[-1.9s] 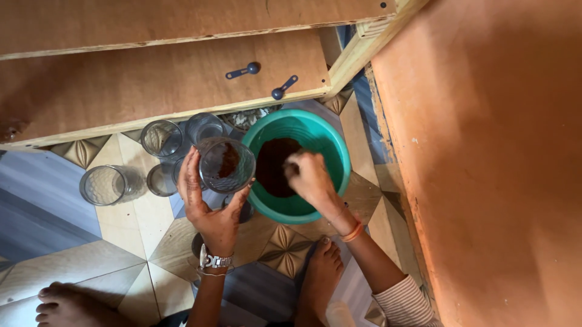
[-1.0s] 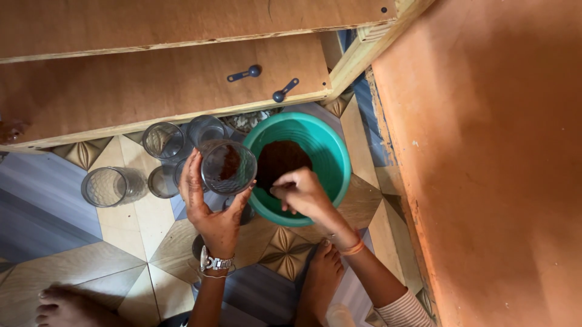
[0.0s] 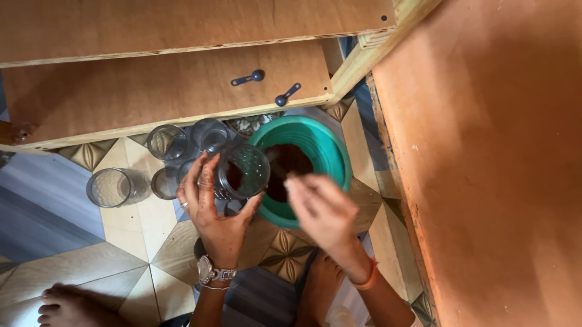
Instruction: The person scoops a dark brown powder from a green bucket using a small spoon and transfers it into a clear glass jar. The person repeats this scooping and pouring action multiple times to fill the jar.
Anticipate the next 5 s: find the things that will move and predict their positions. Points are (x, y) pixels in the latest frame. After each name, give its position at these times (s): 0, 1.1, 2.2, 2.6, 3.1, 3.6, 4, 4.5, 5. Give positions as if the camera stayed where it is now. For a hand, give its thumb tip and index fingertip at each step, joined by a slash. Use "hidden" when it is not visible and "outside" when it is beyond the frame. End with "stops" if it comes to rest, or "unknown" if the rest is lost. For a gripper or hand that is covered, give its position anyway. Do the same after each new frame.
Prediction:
clear textured glass jar: (240, 172) (226, 181) (237, 182) (251, 189) (242, 185) (243, 185) (238, 186) (241, 188) (237, 184)
small dark measuring spoon: (284, 173) (287, 179) (302, 165) (292, 176) (286, 189) (279, 199) (277, 192) (286, 175) (295, 192)
left hand: (260, 193)/(215, 155) (243, 197)/(214, 161) (264, 199)/(220, 159) (273, 204)/(234, 164) (267, 201)/(228, 162) (268, 201)/(231, 163) (266, 203)/(225, 163) (264, 203)/(222, 165) (262, 199)/(217, 163)
right hand: (291, 182)/(293, 173) (290, 182)/(289, 178) (319, 182)/(312, 179) (305, 188)/(303, 178) (287, 190)/(284, 186) (280, 203)/(276, 197) (287, 196)/(283, 195) (300, 193)/(301, 182) (297, 195)/(295, 190)

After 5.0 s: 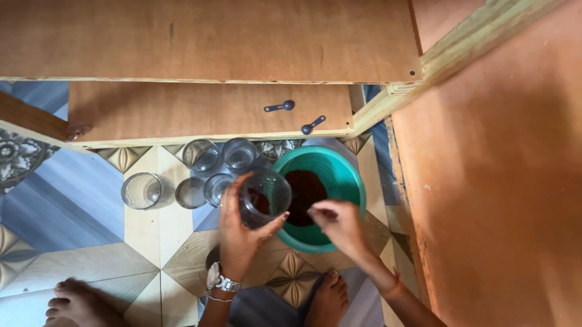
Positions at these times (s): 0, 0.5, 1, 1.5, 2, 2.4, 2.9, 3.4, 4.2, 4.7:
clear textured glass jar: (264, 197) (259, 198) (257, 198) (258, 198) (252, 201) (248, 197) (242, 197) (255, 202) stops
small dark measuring spoon: (309, 212) (304, 213) (297, 218) (306, 193) (295, 205) (299, 212) (291, 208) (309, 210) (304, 202) (291, 212)
left hand: (284, 213)/(249, 175) (282, 213)/(246, 176) (279, 213)/(243, 175) (278, 212)/(241, 175) (275, 216)/(239, 176) (261, 210)/(241, 178) (256, 210)/(236, 176) (265, 212)/(250, 181) stops
right hand: (311, 215)/(309, 209) (304, 214)/(302, 209) (297, 215)/(296, 216) (322, 209)/(316, 205) (307, 209)/(306, 199) (305, 210)/(300, 205) (293, 209)/(299, 207) (312, 206)/(315, 207) (304, 207)/(305, 203) (295, 212)/(288, 209)

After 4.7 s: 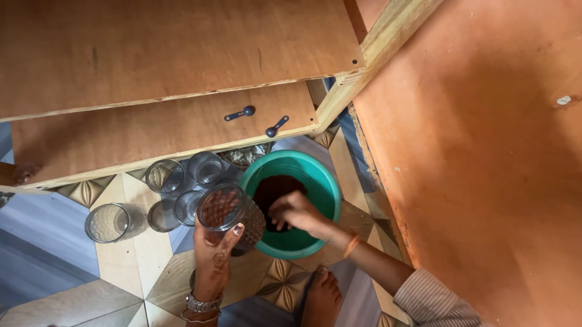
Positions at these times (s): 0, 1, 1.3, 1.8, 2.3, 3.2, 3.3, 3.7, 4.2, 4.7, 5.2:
small dark measuring spoon: (274, 216) (286, 189) (284, 195) (266, 203) (286, 205) (272, 212) (276, 209) (282, 205) (255, 216) (285, 217) (274, 223)
left hand: (241, 224)/(221, 196) (246, 224)/(203, 192) (253, 224)/(210, 192) stops
right hand: (278, 215)/(270, 214) (299, 196)/(294, 191) (296, 200)/(292, 195) (284, 218)/(279, 204) (281, 204)/(278, 198) (282, 214)/(278, 213) (286, 212)/(282, 209) (292, 210)/(287, 204) (276, 223)/(271, 210) (283, 218)/(281, 212) (276, 224)/(271, 218)

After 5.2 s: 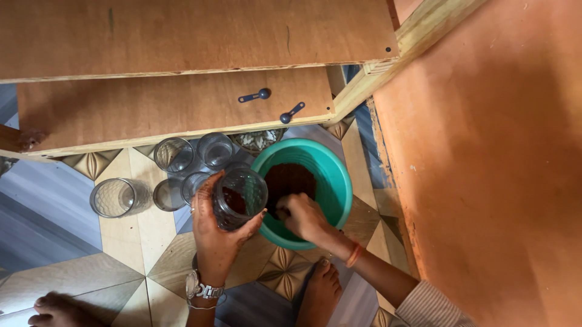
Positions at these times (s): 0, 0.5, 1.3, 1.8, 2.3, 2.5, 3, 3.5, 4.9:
clear textured glass jar: (239, 197) (240, 197) (242, 199) (243, 200) (239, 199) (239, 200) (244, 205) (262, 214) (237, 211)
small dark measuring spoon: (281, 213) (286, 214) (286, 179) (290, 198) (278, 214) (292, 219) (313, 184) (311, 189) (297, 191)
left hand: (262, 211)/(221, 174) (263, 212)/(221, 174) (264, 212)/(223, 175) (266, 213)/(224, 175) (263, 214)/(222, 176) (261, 214)/(221, 175) (265, 218)/(229, 179) (282, 229)/(248, 190) (260, 222)/(216, 188)
right hand: (283, 214)/(278, 208) (287, 213)/(283, 210) (295, 191)/(292, 183) (292, 203)/(290, 196) (280, 222)/(276, 212) (290, 224)/(286, 217) (326, 204)/(325, 191) (316, 202)/(318, 192) (294, 192)/(291, 189)

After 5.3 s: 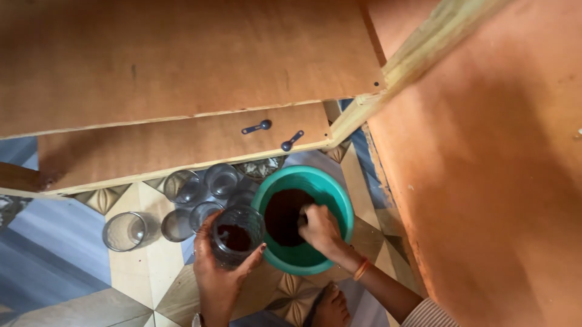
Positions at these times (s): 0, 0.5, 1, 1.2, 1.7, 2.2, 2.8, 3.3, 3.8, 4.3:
small dark measuring spoon: (302, 217) (285, 233) (292, 224) (296, 218) (296, 204) (295, 220) (296, 228) (284, 232) (287, 219) (267, 232)
right hand: (301, 223)/(302, 214) (283, 232)/(279, 225) (300, 226)/(295, 226) (307, 223)/(301, 219) (301, 217)/(299, 207) (292, 223)/(291, 217) (291, 228)/(290, 222) (283, 230)/(279, 229) (301, 220)/(294, 219) (291, 239)/(280, 229)

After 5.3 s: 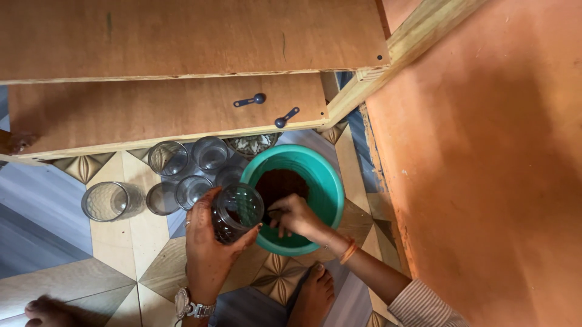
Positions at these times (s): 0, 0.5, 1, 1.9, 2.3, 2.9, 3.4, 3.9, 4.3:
clear textured glass jar: (237, 213) (237, 213) (236, 212) (236, 212) (237, 213) (237, 213) (240, 212) (244, 210) (255, 208)
small dark measuring spoon: (271, 213) (277, 202) (280, 193) (286, 196) (282, 202) (272, 210) (284, 196) stops
left hand: (257, 226)/(220, 190) (257, 225)/(220, 190) (258, 225)/(218, 190) (257, 224)/(218, 188) (257, 225)/(219, 189) (258, 226)/(219, 189) (260, 225)/(222, 189) (264, 220)/(223, 189) (273, 229)/(238, 183)
right hand: (274, 214)/(266, 213) (282, 204)/(274, 200) (293, 196)/(285, 191) (290, 199)/(284, 191) (283, 208)/(279, 197) (279, 210)/(273, 211) (300, 198)/(292, 198) (287, 205)/(278, 194) (298, 205)/(288, 201)

